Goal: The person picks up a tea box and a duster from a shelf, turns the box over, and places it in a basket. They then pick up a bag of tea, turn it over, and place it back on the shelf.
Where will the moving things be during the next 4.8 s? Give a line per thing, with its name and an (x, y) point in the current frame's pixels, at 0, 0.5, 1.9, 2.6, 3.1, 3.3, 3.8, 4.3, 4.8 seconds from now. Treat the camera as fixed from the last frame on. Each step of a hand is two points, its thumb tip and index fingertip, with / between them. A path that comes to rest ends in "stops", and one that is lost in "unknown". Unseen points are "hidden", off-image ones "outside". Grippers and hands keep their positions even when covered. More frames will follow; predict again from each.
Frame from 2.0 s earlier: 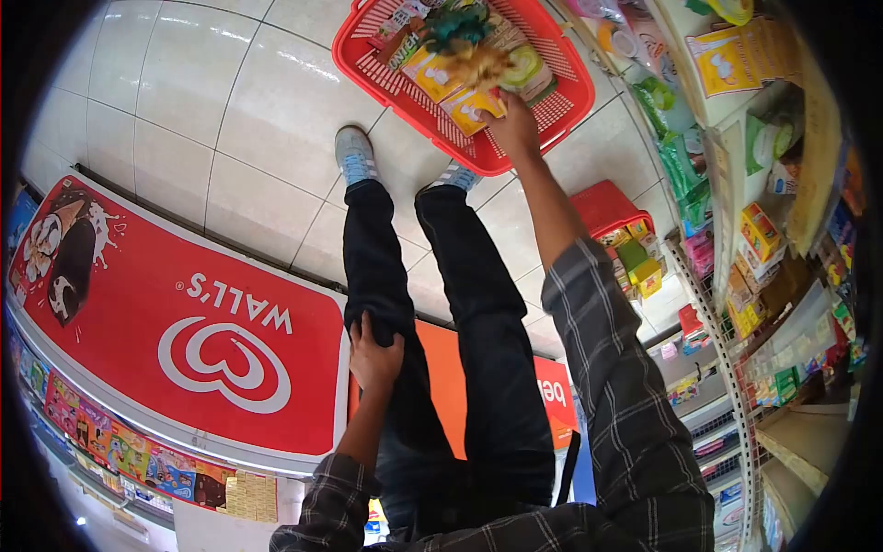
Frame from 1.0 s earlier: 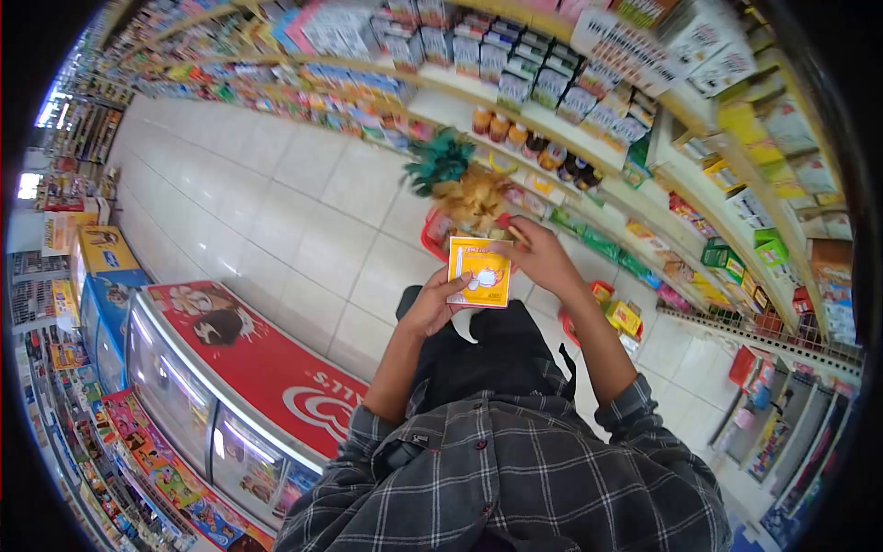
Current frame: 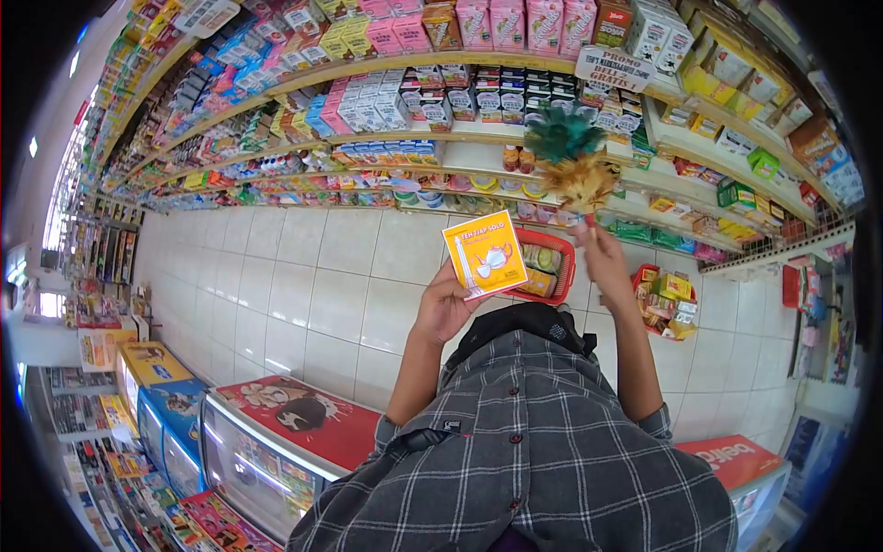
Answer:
green and tan feather duster: (574, 163) (452, 202) (507, 195) (508, 271) (551, 242) (579, 233) (578, 203) (576, 179) (530, 264)
yellow tea packet: (486, 255) (496, 257) (525, 273) (512, 248) (539, 289) (567, 265) (568, 192) stops
left hand: (465, 293)/(477, 243) (462, 249)/(502, 238) (474, 267)/(491, 251) (488, 295)/(501, 272) (533, 302)/(540, 304) (523, 350)/(506, 345) (542, 372)/(524, 369) (547, 370)/(530, 370) (548, 367)/(532, 368)
right hand: (576, 229)/(570, 232) (499, 269)/(497, 265) (519, 271)/(530, 269) (570, 294)/(567, 293) (550, 290)/(553, 292) (573, 263)/(577, 267) (574, 193)/(577, 193) (577, 198)/(585, 195) (539, 279)/(543, 281)

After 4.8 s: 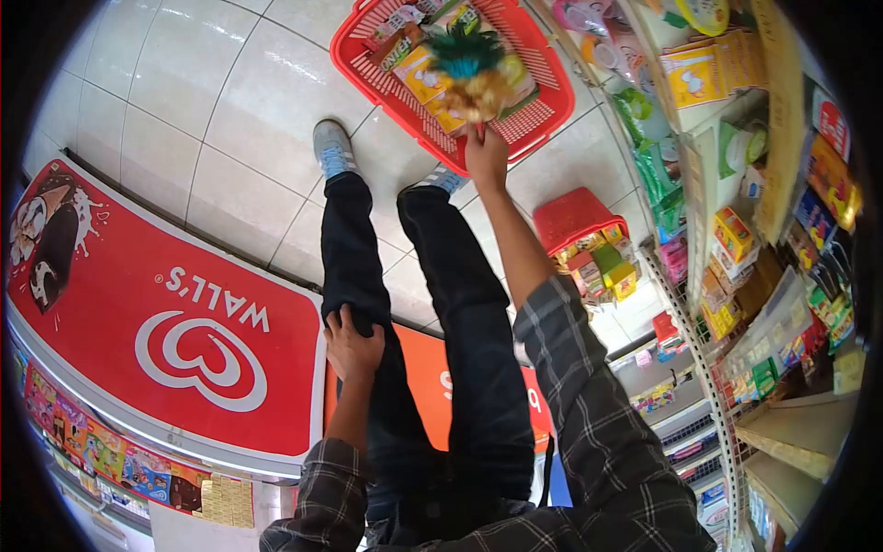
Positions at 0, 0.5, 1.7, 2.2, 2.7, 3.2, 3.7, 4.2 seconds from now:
green and tan feather duster: (472, 75) (454, 40) hidden hidden hidden hidden hidden hidden
right hand: (466, 122)/(472, 127) (446, 84)/(468, 74) unknown

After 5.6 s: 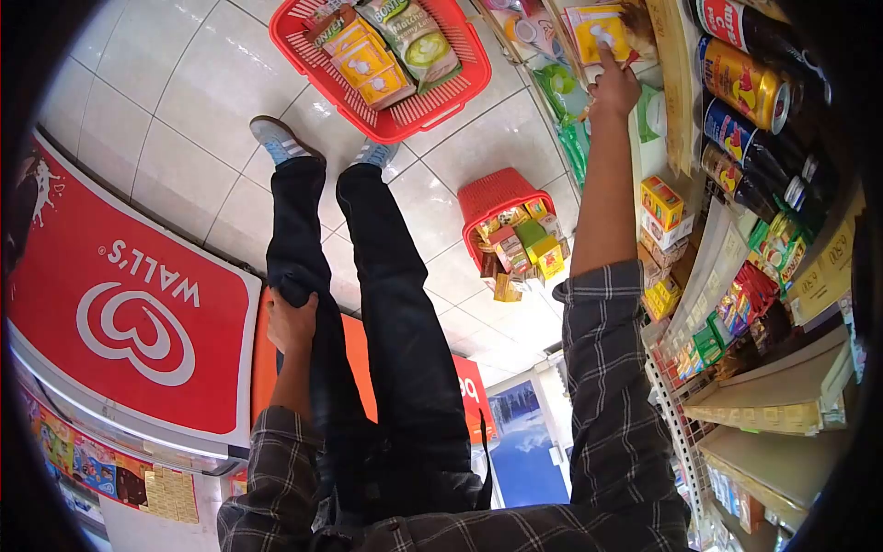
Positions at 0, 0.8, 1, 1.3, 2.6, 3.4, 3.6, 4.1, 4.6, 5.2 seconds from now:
green and tan feather duster: (640, 30) (641, 6) (643, 10) (640, 13) (342, 36) (337, 44) (125, 262) hidden hidden hidden
yellow tea packet: (364, 63) (364, 63) (364, 63) (364, 63) (362, 64) (328, 140) (285, 380) hidden hidden hidden
left hand: (312, 296)/(271, 287) (304, 292)/(265, 281) (303, 292)/(264, 282) (297, 290)/(259, 278) (271, 272)/(241, 257) (278, 268)/(248, 250) (155, 369)/(269, 321) unknown
right hand: (601, 43)/(603, 56) (587, 21)/(627, 39) (583, 22)/(623, 40) (577, 21)/(603, 44) (348, 71)/(371, 56) (323, 141)/(340, 122) (285, 459)/(266, 392) outside outside unknown

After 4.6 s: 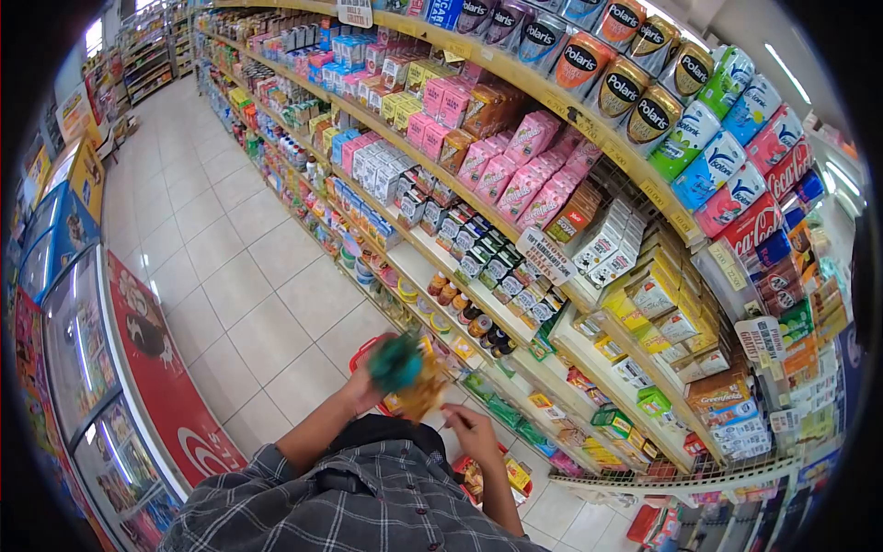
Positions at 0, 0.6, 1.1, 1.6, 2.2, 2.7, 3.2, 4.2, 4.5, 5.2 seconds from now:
green and tan feather duster: (410, 374) (455, 324) (446, 298) (332, 341) (410, 313) (407, 279) (431, 337) (470, 335) (476, 335) (476, 340)
yellow tea packet: (392, 396) (391, 342) (387, 345) (343, 310) (337, 326) (349, 323) (388, 354) (460, 346) stops
left hand: (386, 351)/(404, 345) (371, 331)/(387, 329) (372, 367)/(378, 314) (307, 308)/(339, 313) (319, 310)/(350, 318) (321, 321)/(330, 308) (338, 334)/(347, 341) (354, 465)/(341, 453) stops
right hand: (453, 410)/(449, 406) (446, 368)/(445, 368) (396, 345)/(400, 349) (373, 367)/(374, 374) (415, 361)/(416, 368) (372, 334)/(369, 340) (395, 359)/(389, 362) (466, 350)/(466, 354) (465, 349)/(470, 354) (468, 356)/(468, 363)

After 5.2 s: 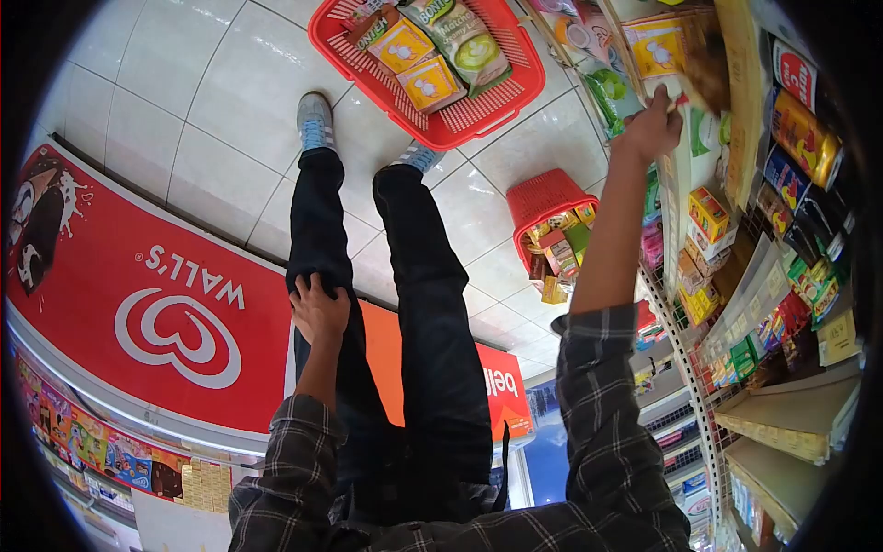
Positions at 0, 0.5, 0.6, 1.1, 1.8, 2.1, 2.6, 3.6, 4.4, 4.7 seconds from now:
green and tan feather duster: (704, 69) (423, 47) (435, 33) (426, 61) hidden hidden hidden hidden hidden hidden
yellow tea packet: (429, 84) (421, 86) (423, 83) (422, 119) hidden hidden hidden hidden hidden hidden
left hand: (335, 291)/(314, 276) (334, 287)/(314, 275) (333, 287)/(313, 275) (315, 289)/(298, 273) unknown
right hand: (664, 88)/(655, 98) (426, 92)/(445, 83) (423, 84)/(449, 72) (429, 129)/(444, 116) outside outside outside unknown

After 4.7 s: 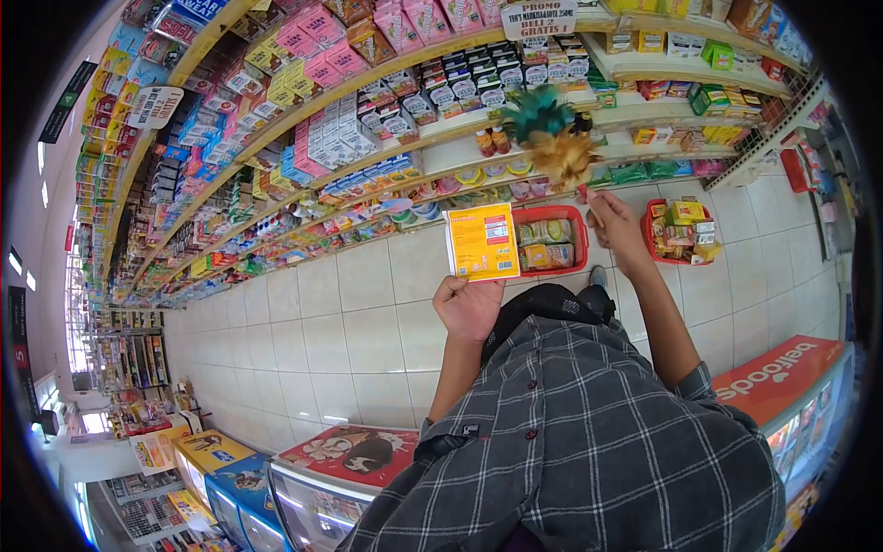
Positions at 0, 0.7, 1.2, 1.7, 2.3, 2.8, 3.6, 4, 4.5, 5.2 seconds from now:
green and tan feather duster: (555, 142) (458, 176) (546, 180) (534, 203) (569, 159) (549, 146) (538, 146) (538, 142) (541, 147) (529, 239)
yellow tea packet: (481, 243) (524, 221) (496, 226) (555, 254) (570, 178) (555, 159) stops
left hand: (459, 280)/(471, 239) (500, 237)/(514, 215) (478, 239)/(485, 219) (540, 257)/(540, 253) (588, 336)/(569, 352) (591, 343)/(576, 356) (591, 339)/(577, 353) stops
right hand: (587, 198)/(578, 204) (516, 240)/(516, 230) (598, 222)/(599, 224) (564, 252)/(564, 245) (571, 176)/(573, 181) (550, 163)/(562, 155) (540, 167)/(550, 160) (541, 163)/(551, 158) (549, 165)/(557, 167) (545, 252)/(550, 244)

